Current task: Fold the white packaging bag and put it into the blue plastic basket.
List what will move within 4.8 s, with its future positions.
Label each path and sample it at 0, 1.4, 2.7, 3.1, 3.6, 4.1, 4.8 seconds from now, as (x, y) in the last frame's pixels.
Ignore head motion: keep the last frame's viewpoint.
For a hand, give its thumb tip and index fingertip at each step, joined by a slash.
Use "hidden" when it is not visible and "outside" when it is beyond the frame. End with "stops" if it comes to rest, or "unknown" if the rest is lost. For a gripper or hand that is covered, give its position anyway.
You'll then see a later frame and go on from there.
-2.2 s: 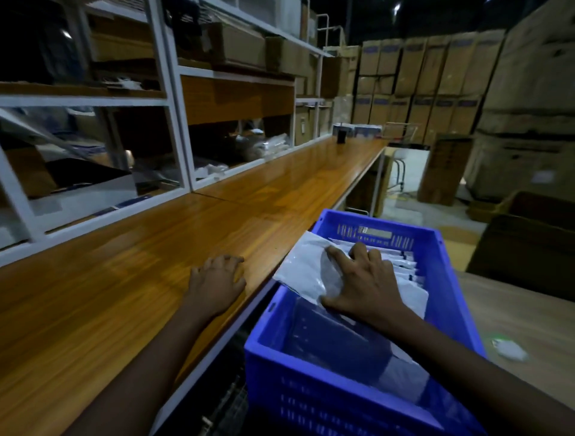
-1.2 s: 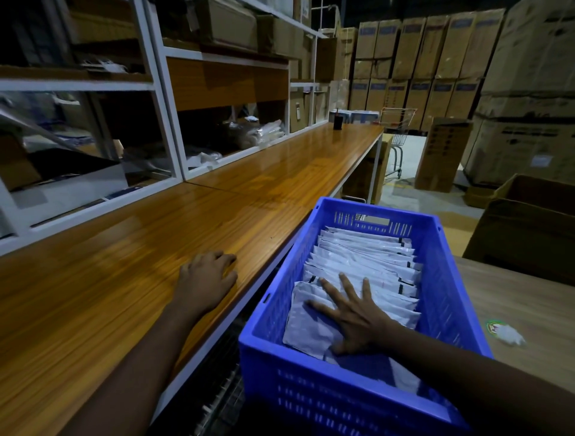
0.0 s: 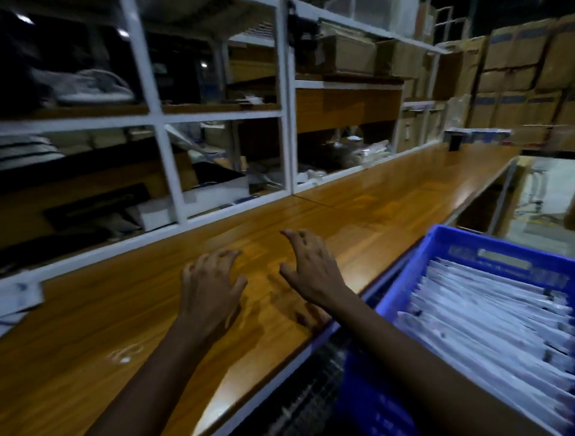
white packaging bag: (18, 295) outside (156, 296) (187, 296) (200, 297) (201, 297) (211, 289)
left hand: (242, 273)/(237, 251) (29, 305)/(40, 309) (166, 293)/(176, 285) (189, 295)/(189, 271) (204, 284)/(202, 265) (205, 279)/(201, 267) (201, 287)/(197, 266)
right hand: (279, 263)/(281, 230) (138, 300)/(141, 270) (176, 288)/(184, 281) (203, 288)/(216, 284) (216, 294)/(225, 289) (216, 288)/(223, 285) (206, 287)/(213, 283)

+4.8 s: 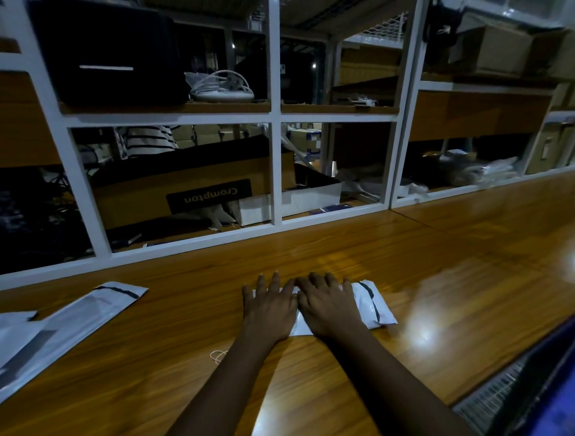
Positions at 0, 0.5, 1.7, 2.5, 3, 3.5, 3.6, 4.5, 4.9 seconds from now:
left hand: (296, 298)/(293, 274) (293, 294)/(295, 277) (319, 286)/(316, 271) (304, 310)/(299, 281) (313, 307)/(303, 278) (314, 313)/(308, 279) (314, 314)/(305, 278) (312, 330)/(293, 291) (300, 320)/(297, 291)
right hand: (303, 301)/(307, 296) (315, 290)/(315, 288) (333, 293)/(332, 300) (298, 329)/(303, 280) (311, 306)/(321, 297) (314, 307)/(317, 283) (315, 304)/(320, 284) (308, 324)/(298, 291) (321, 317)/(309, 293)

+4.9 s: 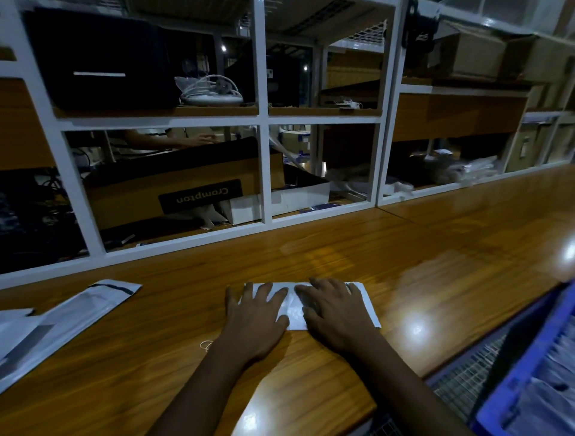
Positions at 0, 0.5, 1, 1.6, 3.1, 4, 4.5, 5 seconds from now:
white packaging bag: (301, 306) (303, 304) (306, 305) (301, 304) outside outside outside outside
left hand: (287, 309)/(284, 283) (298, 307)/(294, 276) (299, 308)/(295, 277) (288, 308)/(282, 280) (470, 323)/(462, 304) (466, 322)/(460, 304) stops
right hand: (305, 305)/(295, 285) (302, 301)/(306, 279) (314, 302)/(326, 277) (309, 323)/(302, 280) outside outside outside (570, 434)/outside

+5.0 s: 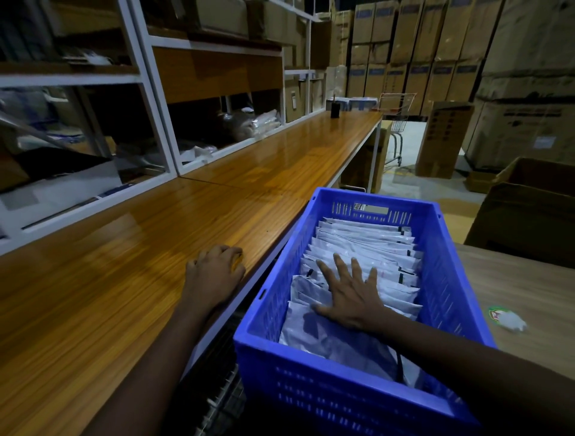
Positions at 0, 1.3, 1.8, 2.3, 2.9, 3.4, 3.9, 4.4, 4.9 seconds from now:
white packaging bag: hidden outside outside outside outside (31, 317) (29, 315) (36, 312) (39, 312)
left hand: (241, 261)/(239, 247) outside outside outside (8, 325)/(4, 302) (56, 311)/(49, 284) (53, 302)/(51, 282) (76, 295)/(77, 272) (43, 301)/(42, 283)
right hand: (307, 303)/(319, 257) outside outside outside (52, 312)/(80, 304) (65, 301)/(58, 278) (54, 292)/(68, 279) (85, 292)/(86, 269) (46, 300)/(51, 290)

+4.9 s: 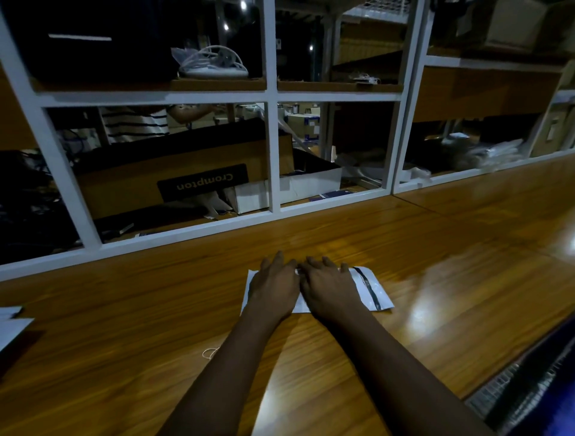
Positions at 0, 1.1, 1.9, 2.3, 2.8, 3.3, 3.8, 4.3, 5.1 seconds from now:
white packaging bag: (313, 290) (317, 292) (323, 293) (323, 292) (323, 293) (321, 292) (321, 294) (326, 296) (330, 299)
left hand: (295, 275)/(294, 258) (301, 275)/(298, 257) (317, 290)/(312, 275) (313, 298)/(311, 270) (308, 303)/(303, 269) (295, 290)/(293, 268) (295, 289)/(292, 268) (317, 293)/(317, 268) (298, 294)/(300, 270)
right hand: (300, 276)/(299, 267) (334, 279)/(335, 267) (323, 290)/(326, 277) (320, 302)/(316, 271) (319, 301)/(317, 274) (305, 293)/(305, 271) (337, 291)/(344, 272) (324, 308)/(325, 274) (319, 316)/(319, 265)

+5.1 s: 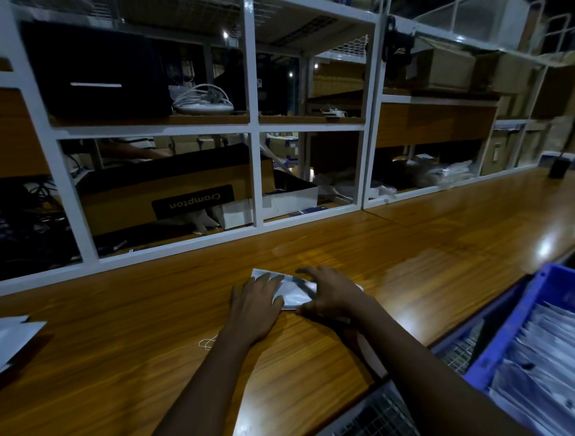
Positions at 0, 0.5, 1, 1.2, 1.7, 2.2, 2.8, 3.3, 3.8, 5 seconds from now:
white packaging bag: (304, 292) (389, 281) outside outside outside outside outside outside outside hidden
white packaging bag: (15, 337) (15, 337) (15, 337) (15, 337) (15, 337) (15, 337) (15, 337) (15, 337) (15, 337) (70, 323)
left hand: (279, 292)/(281, 273) (341, 286)/(337, 261) (440, 311)/(438, 287) (447, 318)/(439, 294) (445, 314)/(436, 295) (444, 314)/(436, 296) (445, 315)/(437, 295) (427, 304)/(423, 285) (256, 293)/(254, 277) (101, 329)/(108, 315)
right hand: (296, 310)/(297, 269) (360, 301)/(367, 246) (554, 389)/(569, 311) outside outside/(536, 429) outside/(533, 417) outside/(532, 380) (493, 314)/(505, 279) (287, 289)/(290, 262) (167, 318)/(171, 292)

